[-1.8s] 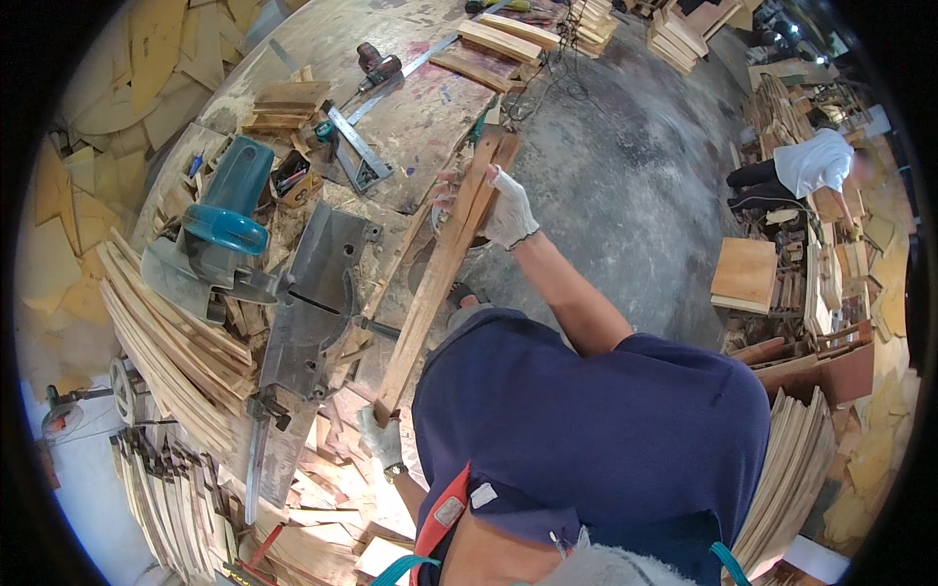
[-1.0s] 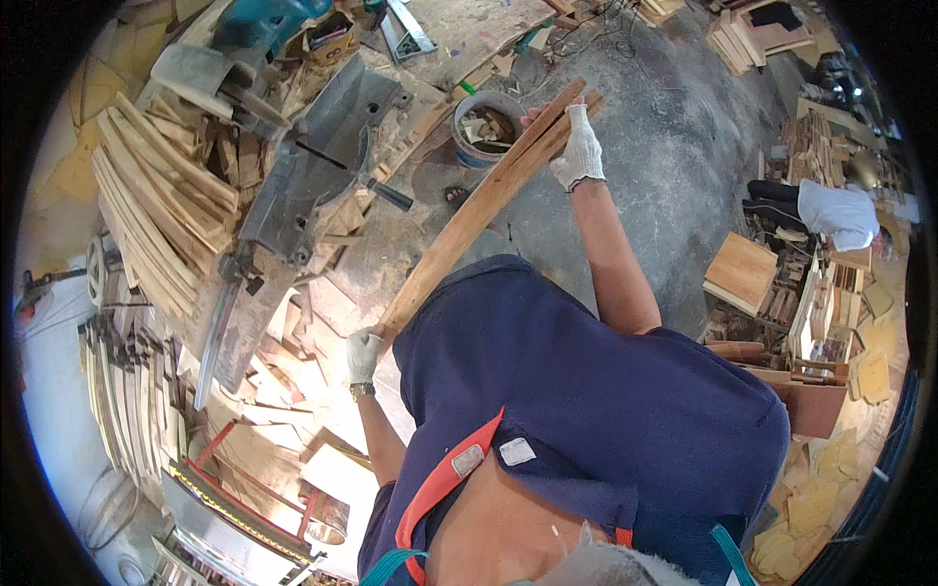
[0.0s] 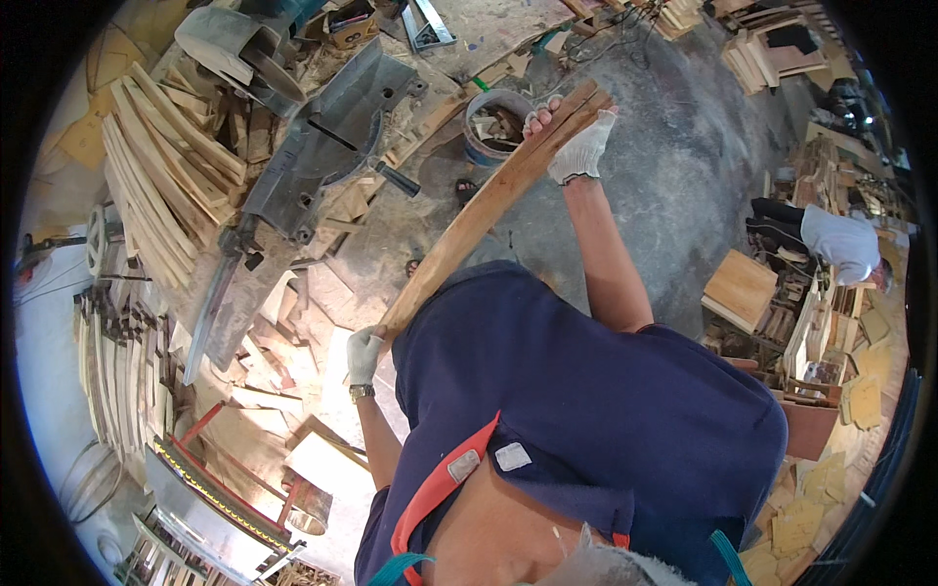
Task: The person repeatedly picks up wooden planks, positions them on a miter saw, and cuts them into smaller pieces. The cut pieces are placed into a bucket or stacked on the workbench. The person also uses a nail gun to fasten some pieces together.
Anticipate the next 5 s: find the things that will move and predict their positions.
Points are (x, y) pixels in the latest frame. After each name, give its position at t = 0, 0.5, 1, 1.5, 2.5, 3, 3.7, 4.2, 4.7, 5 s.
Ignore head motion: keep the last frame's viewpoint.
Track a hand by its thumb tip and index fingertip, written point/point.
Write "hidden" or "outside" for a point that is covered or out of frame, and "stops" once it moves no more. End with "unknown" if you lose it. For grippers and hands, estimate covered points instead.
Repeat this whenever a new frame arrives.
bundle of wooden planks: (488, 208) (434, 197) (367, 208) (360, 148) (347, 123) (343, 129) (342, 113) (331, 125) (306, 156) (302, 159)
teal miter saw: (242, 41) (242, 41) (242, 41) (242, 41) (242, 41) (242, 41) (242, 41) (302, 22) (336, 58) (341, 64)
left hand: (381, 330)/(380, 333) (431, 245)/(397, 213) (329, 223)/(344, 219) (339, 200)/(318, 198) (314, 188)/(300, 190) (303, 192)/(272, 195) (310, 182)/(266, 179) (308, 175)/(268, 169) stops
right hand: (620, 113)/(559, 111) (477, 171)/(411, 203) (466, 181)/(452, 139) (469, 76)/(448, 61) (434, 27)/(442, 28) (435, 41)/(431, 45) outside outside (416, 71)/(422, 62) (417, 87)/(422, 74)

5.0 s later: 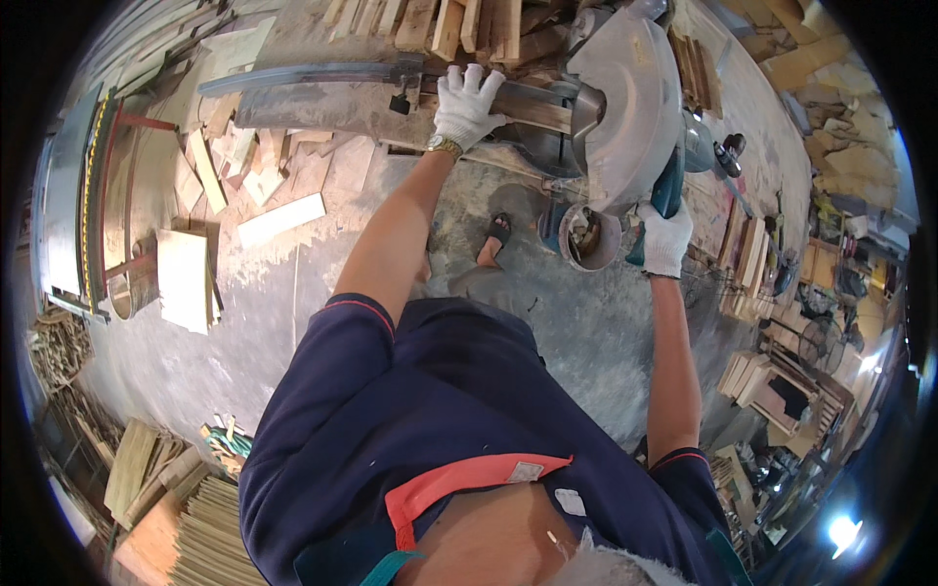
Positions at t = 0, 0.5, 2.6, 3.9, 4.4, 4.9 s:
bundle of wooden planks: (520, 105) (513, 106) (523, 272) (702, 320) (719, 209) (720, 218)
teal miter saw: (633, 117) (624, 132) hidden (709, 82) stops
left hand: (504, 118)/(499, 77) (498, 121)/(488, 81) (466, 257)/(492, 305) (672, 319)/(680, 304) (703, 252)/(697, 246) (713, 256)/(712, 257)
right hand: (643, 202)/(651, 198) (628, 210)/(640, 201) (559, 259)/(527, 227) (710, 314)/(706, 313) (750, 290)/(744, 285) (765, 235)/(767, 233)

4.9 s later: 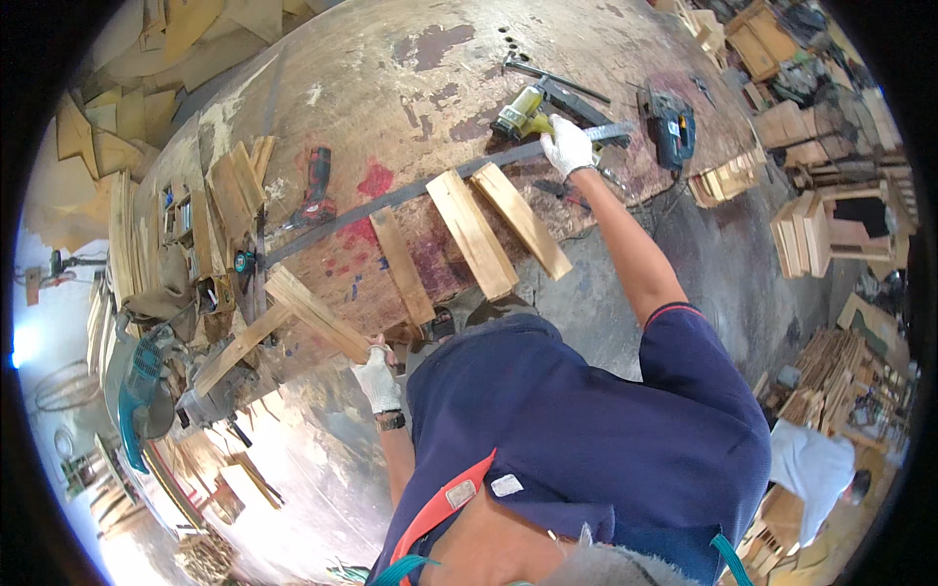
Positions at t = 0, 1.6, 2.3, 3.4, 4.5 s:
bundle of wooden planks: (318, 314) (368, 292) (388, 293) (374, 288) (370, 300)
yellow nail gun: (539, 120) (686, 72) (552, 195) (414, 219) (413, 212)
left hand: (377, 336)/(373, 341) (416, 308)/(421, 305) (410, 334)/(403, 335) (394, 328)/(389, 332) (379, 311)/(363, 308)
right hand: (541, 137)/(549, 126) (686, 58)/(677, 49) (568, 231)/(561, 197) (397, 235)/(390, 223) (370, 282)/(366, 287)

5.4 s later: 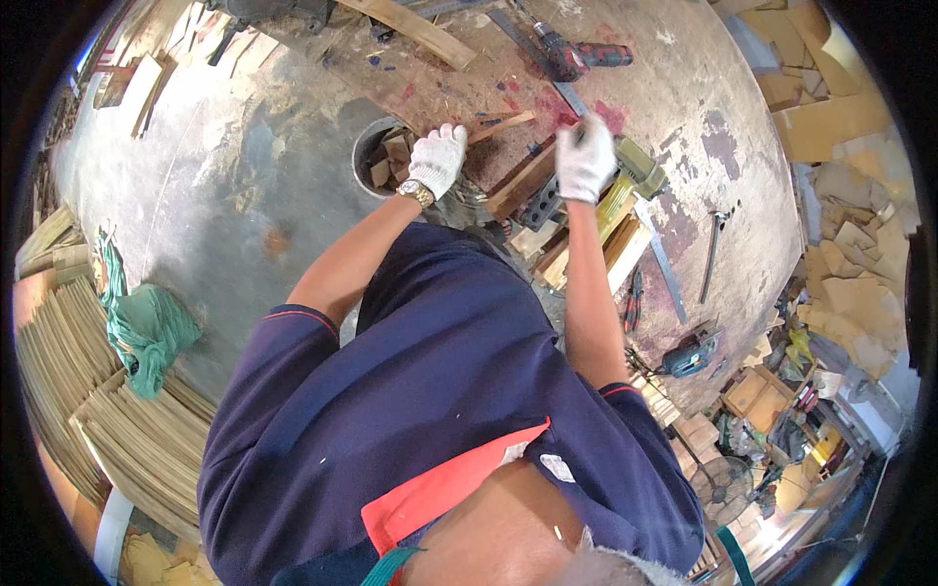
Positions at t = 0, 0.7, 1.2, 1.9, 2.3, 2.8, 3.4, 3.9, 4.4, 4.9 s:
bundle of wooden planks: (491, 129) (496, 132) (496, 132) (490, 130) (502, 128) (503, 129) (505, 132) (474, 136) (468, 136) (485, 134)
yellow nail gun: (616, 183) (618, 174) (558, 146) (531, 145) (579, 131) (571, 129) (584, 168) (516, 156) (505, 152) (539, 165)
left hand: (459, 148)/(453, 136) (465, 147)/(462, 137) (468, 145)/(465, 134) (468, 147)/(466, 137) (467, 147)/(465, 135) (465, 149)/(465, 137) (458, 145)/(457, 132) (447, 153)/(441, 152) stops
right hand: (565, 134)/(583, 120) (617, 187)/(634, 182) (562, 180)/(561, 161) (537, 183)/(536, 171) (582, 164)/(578, 152) (573, 164)/(573, 155) (578, 199)/(584, 180) (522, 193)/(522, 179) (511, 189)/(515, 175) (539, 202)/(542, 189)

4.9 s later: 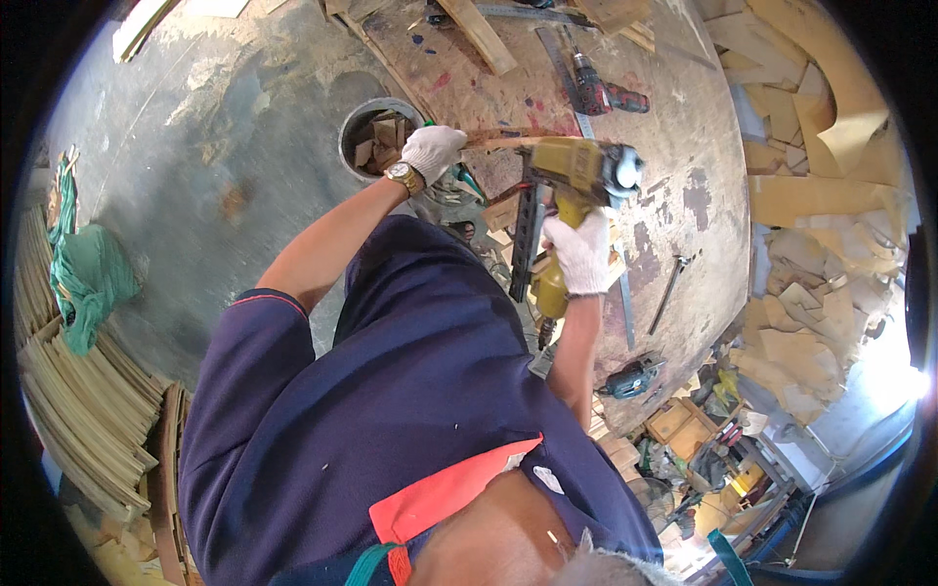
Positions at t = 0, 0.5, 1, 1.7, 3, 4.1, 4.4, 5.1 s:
bundle of wooden planks: (498, 142) (531, 164) (565, 184) (554, 198) stops
yellow nail gun: (567, 190) (641, 316) (624, 336) (634, 301) (626, 313) stops
short pale wooden piece: (532, 238) (532, 238) (532, 238) (560, 225) (582, 265) stops
left hand: (460, 153)/(451, 149) (473, 190)/(473, 188) (500, 218)/(505, 173) (524, 260)/(538, 221) (484, 253)/(480, 240) (219, 212)/(226, 210) (185, 146)/(193, 146) outside
right hand: (549, 221)/(551, 210) (626, 318)/(636, 311) (620, 332)/(631, 329) (613, 295)/(639, 300) (543, 194)/(575, 201) (518, 138)/(541, 147) (472, 32)/(456, 31) outside

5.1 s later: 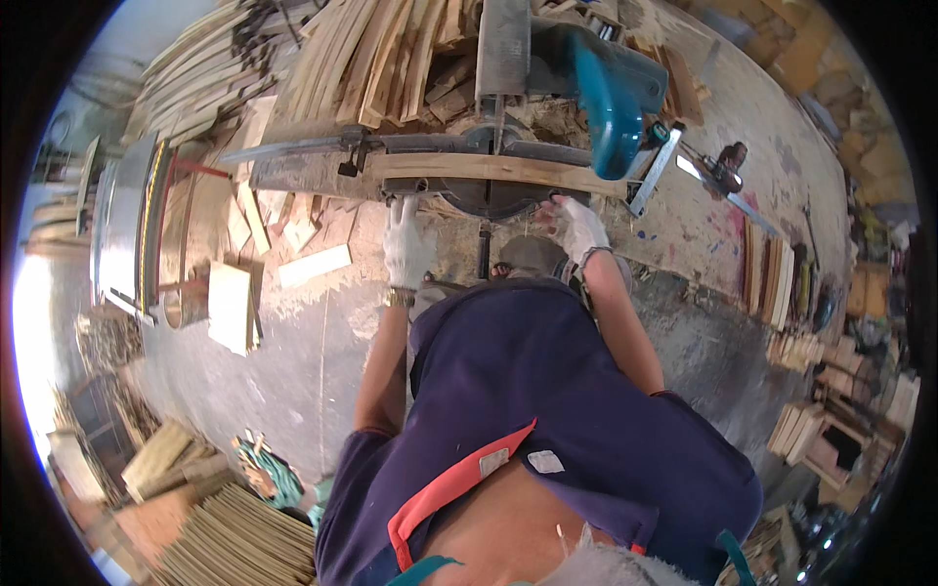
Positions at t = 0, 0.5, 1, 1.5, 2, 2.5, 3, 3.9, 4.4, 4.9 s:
long wooden plank offcut: (498, 167) (499, 162) (506, 162) (495, 161) (510, 217) (604, 241) (656, 221) (636, 326) (793, 237) (789, 209)
teal miter saw: (557, 73) (557, 73) (545, 94) (547, 104) (543, 62) stops
left hand: (431, 224)/(413, 201) (417, 172)/(395, 137) (425, 168)/(400, 121) (424, 170)/(398, 122) (433, 276)/(421, 255) (511, 297)/(499, 266) (552, 293)/(538, 272) (672, 420)/(709, 351) (808, 195)/(787, 184) (773, 174)/(751, 154)
right hand: (566, 198)/(558, 200) (642, 119)/(683, 72) (596, 114)/(626, 89) (592, 137)/(633, 102) (626, 156)/(618, 155) (636, 235)/(627, 230) (674, 244)/(674, 222) (645, 343)/(667, 310) (810, 272)/(814, 263) (794, 227)/(799, 222)

